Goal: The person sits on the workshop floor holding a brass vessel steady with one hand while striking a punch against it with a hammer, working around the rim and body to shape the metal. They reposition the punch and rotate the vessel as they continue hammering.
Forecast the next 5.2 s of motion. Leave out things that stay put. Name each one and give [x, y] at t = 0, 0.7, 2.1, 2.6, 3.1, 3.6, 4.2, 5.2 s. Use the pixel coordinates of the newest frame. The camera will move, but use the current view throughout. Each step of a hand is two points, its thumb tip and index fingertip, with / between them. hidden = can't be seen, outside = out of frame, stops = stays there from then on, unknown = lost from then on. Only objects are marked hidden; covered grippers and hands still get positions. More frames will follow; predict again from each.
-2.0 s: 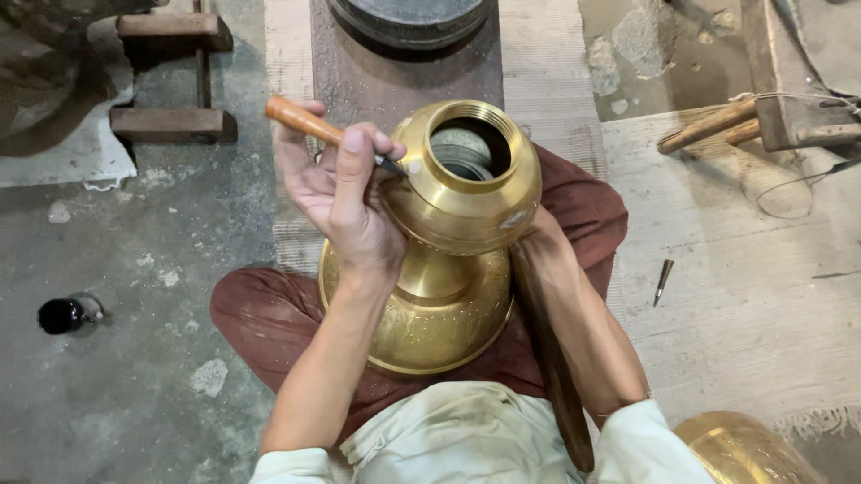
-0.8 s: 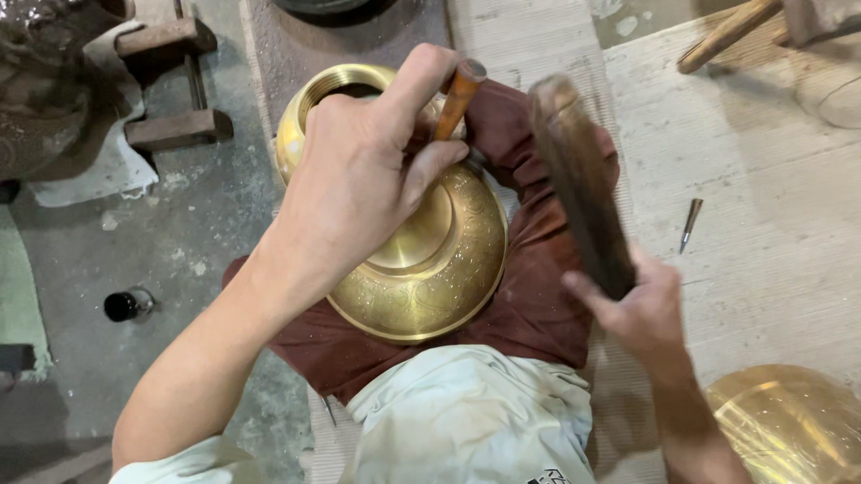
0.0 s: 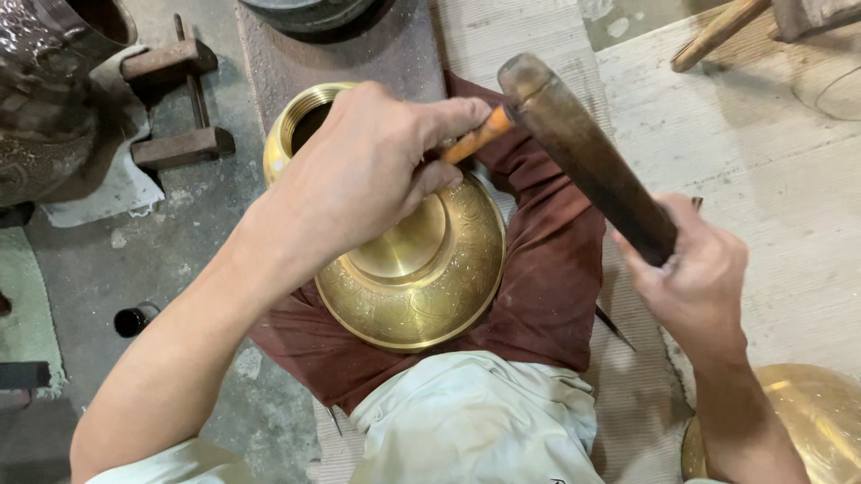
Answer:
orange-handled metal punch: [476, 137] [493, 167] [503, 176] [481, 117] [481, 129] [479, 129] [479, 149] [481, 135]
dark wooden mallet stick: [589, 161] [576, 221] [645, 222] [556, 208] [620, 135] [602, 121] [821, 122] [579, 175]
left hand: [452, 177]/[489, 112] [450, 195]/[500, 147] [459, 196]/[505, 166] [472, 162]/[492, 110] [464, 164]/[493, 107] [453, 159]/[479, 111] [444, 177]/[458, 125] [454, 174]/[505, 109]
right hand: [618, 226]/[641, 206] [573, 279]/[595, 264] [574, 281]/[603, 272] [549, 271]/[568, 250] [643, 214]/[670, 188] [674, 196]/[704, 164] [726, 188]/[755, 186] [597, 244]/[621, 214]

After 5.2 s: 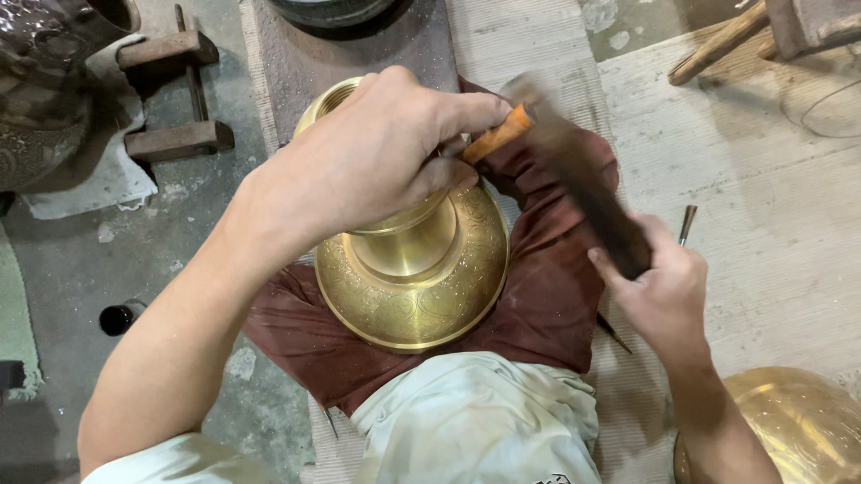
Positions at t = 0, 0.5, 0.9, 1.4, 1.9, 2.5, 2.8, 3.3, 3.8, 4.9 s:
orange-handled metal punch: [494, 137] [495, 146] [483, 138] [482, 141] [460, 146] [398, 182] [396, 193] [430, 148] [460, 131] [524, 186]
dark wooden mallet stick: [584, 181] [642, 152] [653, 166] [656, 125] [652, 130] [612, 145] [655, 84] [648, 97] [701, 99] [605, 241]
left hand: [465, 175]/[520, 113] [452, 165]/[507, 123] [454, 171]/[486, 116] [457, 176]/[478, 118] [448, 166]/[449, 116] [436, 170]/[404, 156] [433, 177]/[400, 173] [434, 168]/[425, 127] [467, 164]/[461, 118] [471, 204]/[503, 185]
right hand: [595, 250]/[619, 222] [656, 225]/[686, 197] [676, 229]/[702, 193] [755, 217]/[758, 175] [762, 193]/[765, 164] [775, 214]/[775, 154] [745, 174]/[740, 144] [800, 174]/[818, 114] [775, 183]/[792, 150] [592, 303]/[614, 285]

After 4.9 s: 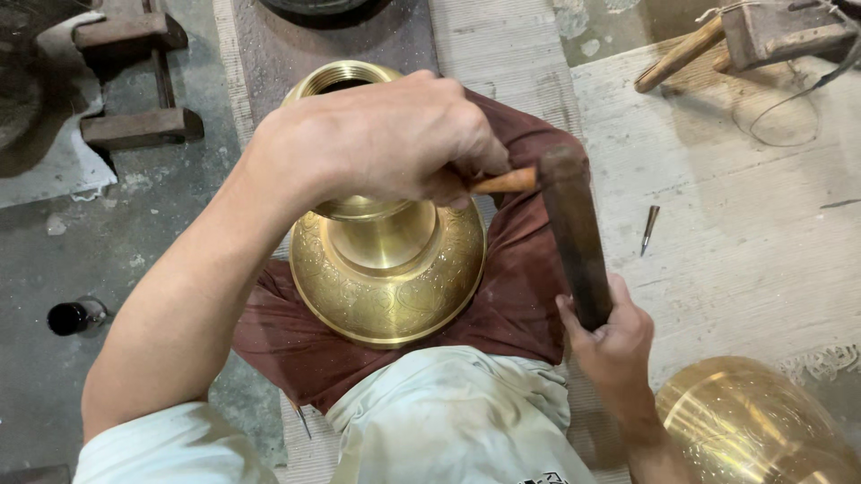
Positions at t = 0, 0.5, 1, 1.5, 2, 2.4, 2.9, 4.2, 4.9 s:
orange-handled metal punch: [502, 183] [490, 117] [501, 128] [465, 134] [475, 143] [496, 157] [504, 198] [499, 188] [488, 145]
dark wooden mallet stick: [576, 239] [583, 196] [732, 155] [551, 194] [772, 152] [629, 216] [620, 260] [576, 257] [643, 175]
left hand: [450, 200]/[481, 181] [472, 162]/[504, 93] [471, 166]/[492, 123] [446, 168]/[472, 93] [463, 176]/[495, 118] [459, 169]/[512, 130] [470, 202]/[525, 186] [451, 202]/[486, 182] [461, 180]/[509, 117]
right hand: [563, 299]/[583, 282] [551, 272]/[570, 250] [613, 242]/[643, 235] [560, 266]/[578, 240] [656, 238]/[682, 236] [619, 279]/[640, 267] [569, 305]/[593, 295] [571, 310]/[593, 290] [642, 237]/[667, 222]

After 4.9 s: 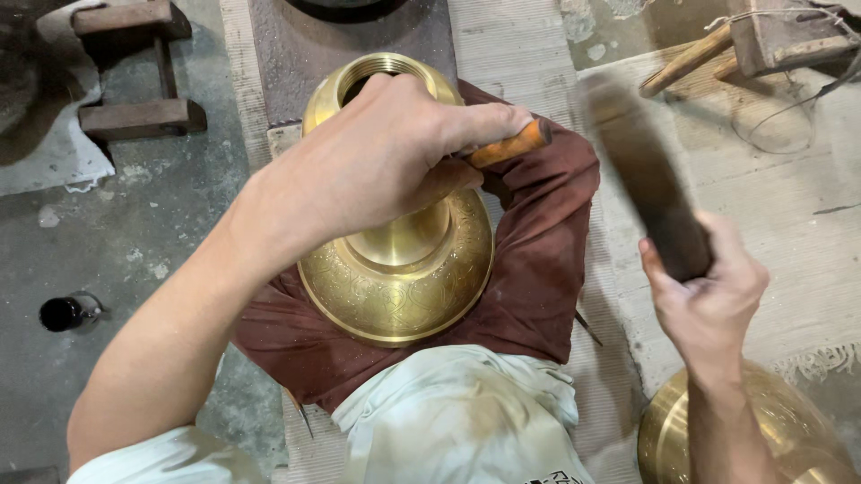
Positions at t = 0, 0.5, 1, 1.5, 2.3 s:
orange-handled metal punch: [506, 145] [491, 138] [484, 152] [495, 140] [512, 160]
dark wooden mallet stick: [646, 179] [665, 156] [636, 176] [593, 193] [763, 173]
left hand: [476, 179]/[529, 118] [472, 174]/[505, 114] [467, 176]/[488, 119] [466, 174]/[512, 112] [465, 170]/[535, 132]
right hand: [644, 239]/[669, 225] [697, 216]/[724, 195] [699, 227]/[718, 209] [610, 253]/[621, 223] [652, 243]/[682, 233]

